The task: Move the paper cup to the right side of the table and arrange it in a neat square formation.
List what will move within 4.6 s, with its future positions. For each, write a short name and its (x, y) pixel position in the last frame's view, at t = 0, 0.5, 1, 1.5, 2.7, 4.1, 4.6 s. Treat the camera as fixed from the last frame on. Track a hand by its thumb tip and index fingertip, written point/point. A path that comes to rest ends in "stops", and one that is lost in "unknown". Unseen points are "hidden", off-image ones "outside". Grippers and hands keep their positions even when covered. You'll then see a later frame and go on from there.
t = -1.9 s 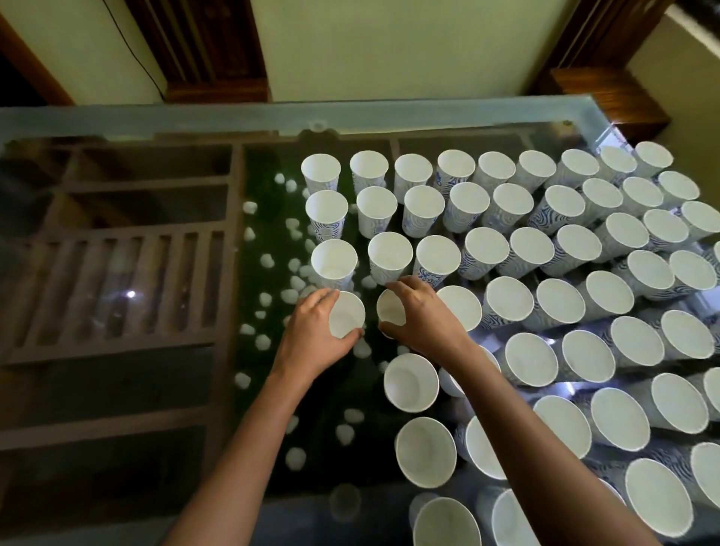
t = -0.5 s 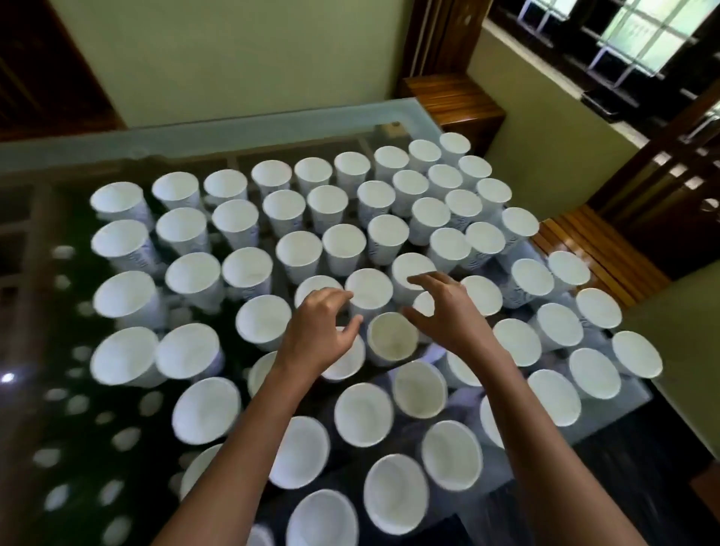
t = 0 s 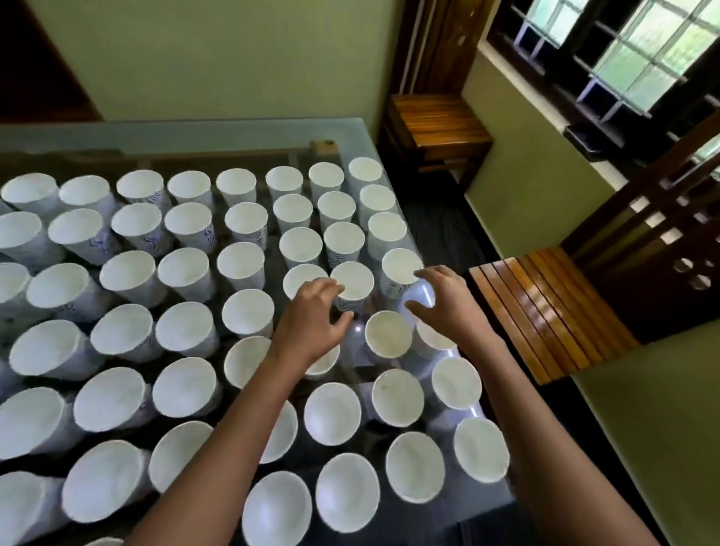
white paper cup with blue pattern: (352, 285) (358, 281) (379, 282) (380, 285) (370, 285) (366, 289) (363, 286)
white paper cup with blue pattern: (401, 270) (397, 268) (419, 279) (426, 278) (426, 278) (420, 281) (417, 281)
left hand: (350, 310)/(340, 283) (372, 293)/(352, 255) (389, 295)/(373, 260) (366, 323)/(353, 295) (338, 355)/(318, 317) (371, 304)/(353, 274) (342, 298)/(327, 272)
right hand: (405, 302)/(414, 270) (389, 285)/(396, 246) (409, 298)/(416, 252) (399, 328)/(402, 284) (357, 304)/(365, 266) (407, 299)/(417, 260) (391, 293)/(400, 249)

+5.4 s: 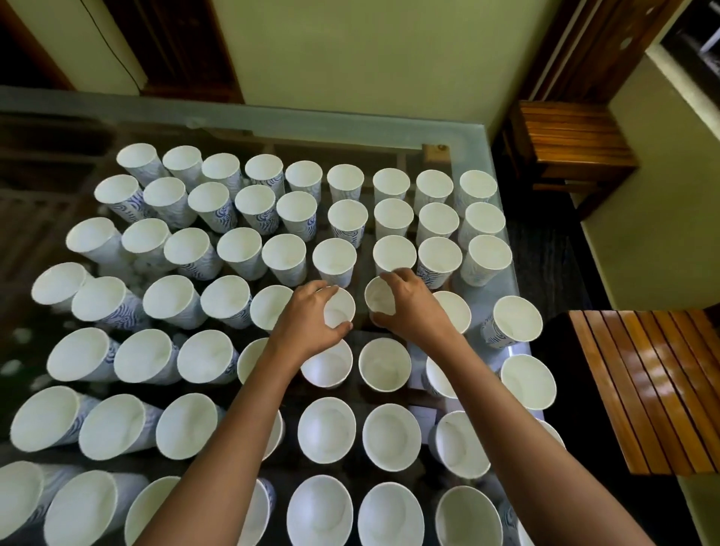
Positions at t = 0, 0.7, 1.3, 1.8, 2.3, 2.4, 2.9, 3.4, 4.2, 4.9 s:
white paper cup with blue pattern: (173, 302) (173, 302) (173, 302) (173, 302) (173, 302) (173, 302) (173, 302) (173, 302) (168, 299) (151, 302)
white paper cup with blue pattern: (382, 297) (382, 309) stops
left hand: (349, 320)/(333, 283) (347, 316)/(333, 281) (393, 321)/(381, 282) (361, 321)/(349, 288) (238, 307)/(233, 270) (229, 306)/(227, 267) (229, 313)/(230, 272) (226, 315)/(225, 270) (99, 310)/(107, 264) (105, 315)/(119, 273)
right hand: (371, 317)/(381, 269) (373, 329)/(382, 277) (425, 333)/(439, 289) (413, 329)/(427, 279) (274, 320)/(287, 276) (257, 318)/(274, 274) (251, 324)/(270, 283) (248, 323)/(266, 276) (139, 316)/(162, 271) (131, 323)/(156, 278)

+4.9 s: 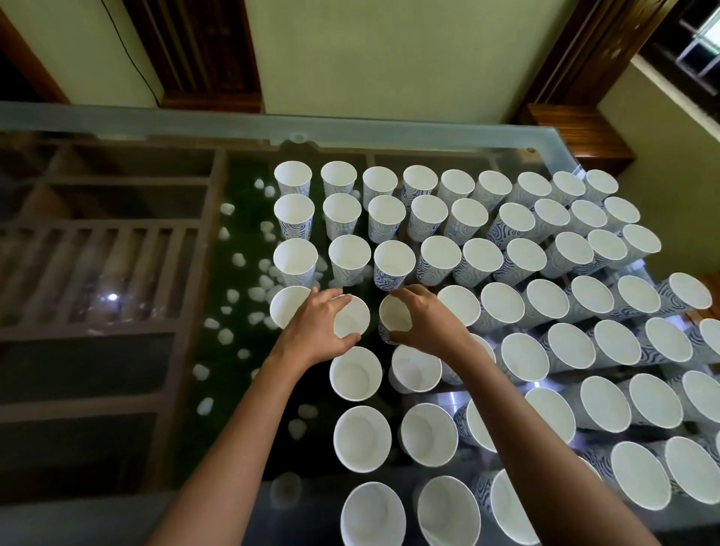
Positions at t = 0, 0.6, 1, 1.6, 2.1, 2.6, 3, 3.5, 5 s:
white paper cup with blue pattern: (288, 305) (300, 309) (299, 312) (296, 321) stops
white paper cup with blue pattern: (637, 243) (637, 243) (637, 243) (637, 243) (637, 243) (637, 243) (637, 243) (634, 239) (657, 258)
left hand: (360, 333)/(350, 290) (313, 321)/(299, 283) (307, 327)/(292, 287) (307, 334)/(292, 292) (332, 318)/(320, 283) (530, 289)/(520, 263) (630, 265)/(612, 239) (631, 252)/(607, 223) (578, 262)/(559, 239)
right hand: (389, 337)/(391, 292) (340, 337)/(345, 289) (329, 336)/(331, 292) (331, 337)/(331, 293) (353, 332)/(358, 286) (579, 293)/(585, 266) (660, 267)/(663, 242) (632, 248)/(638, 226) (610, 261)/(607, 229)

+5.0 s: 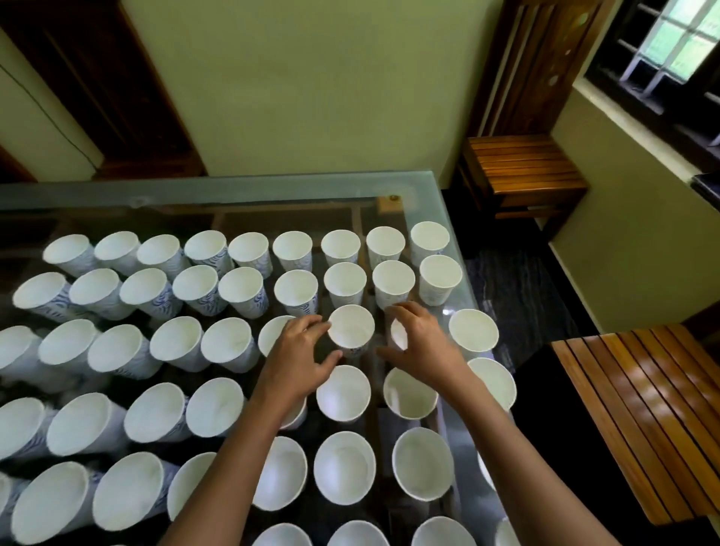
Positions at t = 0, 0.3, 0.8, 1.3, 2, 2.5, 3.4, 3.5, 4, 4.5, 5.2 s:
white paper cup with blue pattern: (350, 330) (344, 328) (338, 336) (333, 336) (329, 343) stops
white paper cup with blue pattern: (276, 335) (290, 336) (291, 343) (289, 344) stops
white paper cup with blue pattern: (229, 344) (229, 344) (229, 344) (229, 344) (217, 341) (214, 345) (171, 352) stops
white paper cup with blue pattern: (180, 343) (180, 343) (180, 343) (180, 343) (182, 338) (179, 350) (174, 346) (174, 346) (120, 352) (124, 352) (173, 353)
white paper cup with blue pattern: (122, 351) (122, 351) (122, 351) (122, 351) (122, 351) (122, 351) (122, 351) (116, 350) (78, 343) (79, 354) (114, 351)
white paper cup with blue pattern: (73, 347) (73, 347) (73, 347) (73, 347) (73, 347) (73, 347) (67, 342) (70, 343) outside stops
left hand: (337, 348)/(324, 317) (301, 345)/(284, 311) (299, 352)/(288, 316) (291, 351)/(278, 313) (186, 347)/(176, 308) (183, 360)/(177, 320) (65, 361)/(56, 327) (59, 358)/(51, 319) (57, 361)/(66, 318) (62, 368)/(73, 325) (18, 365)/(24, 324)
right hand: (369, 348)/(379, 303) (327, 346)/(340, 299) (322, 355)/(334, 308) (308, 356)/(320, 305) (198, 363)/(215, 313) (200, 367)/(215, 318) (86, 367)/(102, 318) (79, 372)/(102, 319) (74, 369)/(102, 321) (76, 372)/(103, 324) (23, 377)/(53, 325)

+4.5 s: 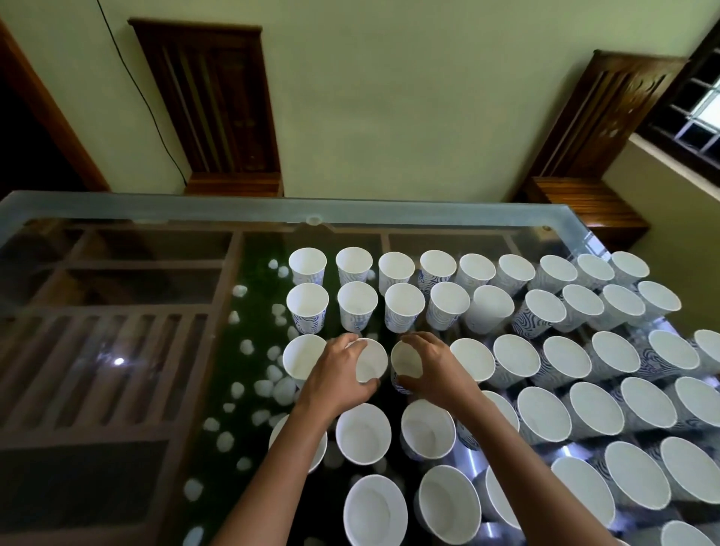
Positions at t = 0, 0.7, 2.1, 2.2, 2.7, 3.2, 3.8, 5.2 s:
white paper cup with blue pattern: (471, 360) (471, 360) (471, 360) (471, 360) (471, 360) (471, 360) (471, 360) (516, 359)
white paper cup with blue pattern: (406, 361) (470, 362) stops
white paper cup with blue pattern: (369, 361) (422, 359) (422, 359) (422, 359) (409, 364) stops
white paper cup with blue pattern: (303, 357) (303, 357) (348, 369) (351, 371) (357, 366) (354, 365) (347, 368) (347, 368)
left hand: (378, 375)/(366, 333) (342, 370)/(327, 331) (322, 377)/(308, 339) (331, 376)/(317, 337) (370, 377)/(358, 340) (367, 377)/(355, 340) (423, 379)/(409, 340) (477, 383)/(458, 350)
right hand: (396, 378)/(401, 333) (360, 381)/(366, 332) (341, 385)/(348, 336) (358, 377)/(365, 333) (403, 384)/(406, 337) (399, 384)/(402, 337) (465, 379)/(470, 337) (518, 379)/(518, 338)

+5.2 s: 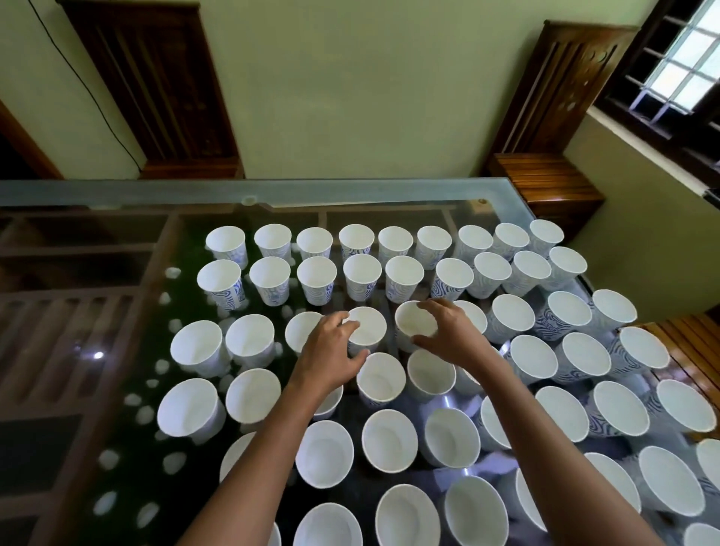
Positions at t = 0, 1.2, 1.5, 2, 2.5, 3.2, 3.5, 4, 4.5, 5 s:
white paper cup with blue pattern: (330, 400) (330, 400) (330, 400) (330, 400) (330, 400) (330, 400) (330, 400) (312, 386) (314, 386) (323, 390)
left hand: (368, 346)/(356, 316) (353, 449)/(340, 412) outside/(329, 534) outside outside outside (264, 525)/(248, 476) (274, 405)/(256, 371) (276, 404)/(257, 369) (268, 341)/(250, 316)
right hand: (412, 341)/(418, 303) (418, 444)/(418, 388) outside/(401, 528) outside outside outside (317, 527)/(324, 462) (296, 415)/(306, 362) (297, 411)/(312, 363) (290, 358)/(296, 310)

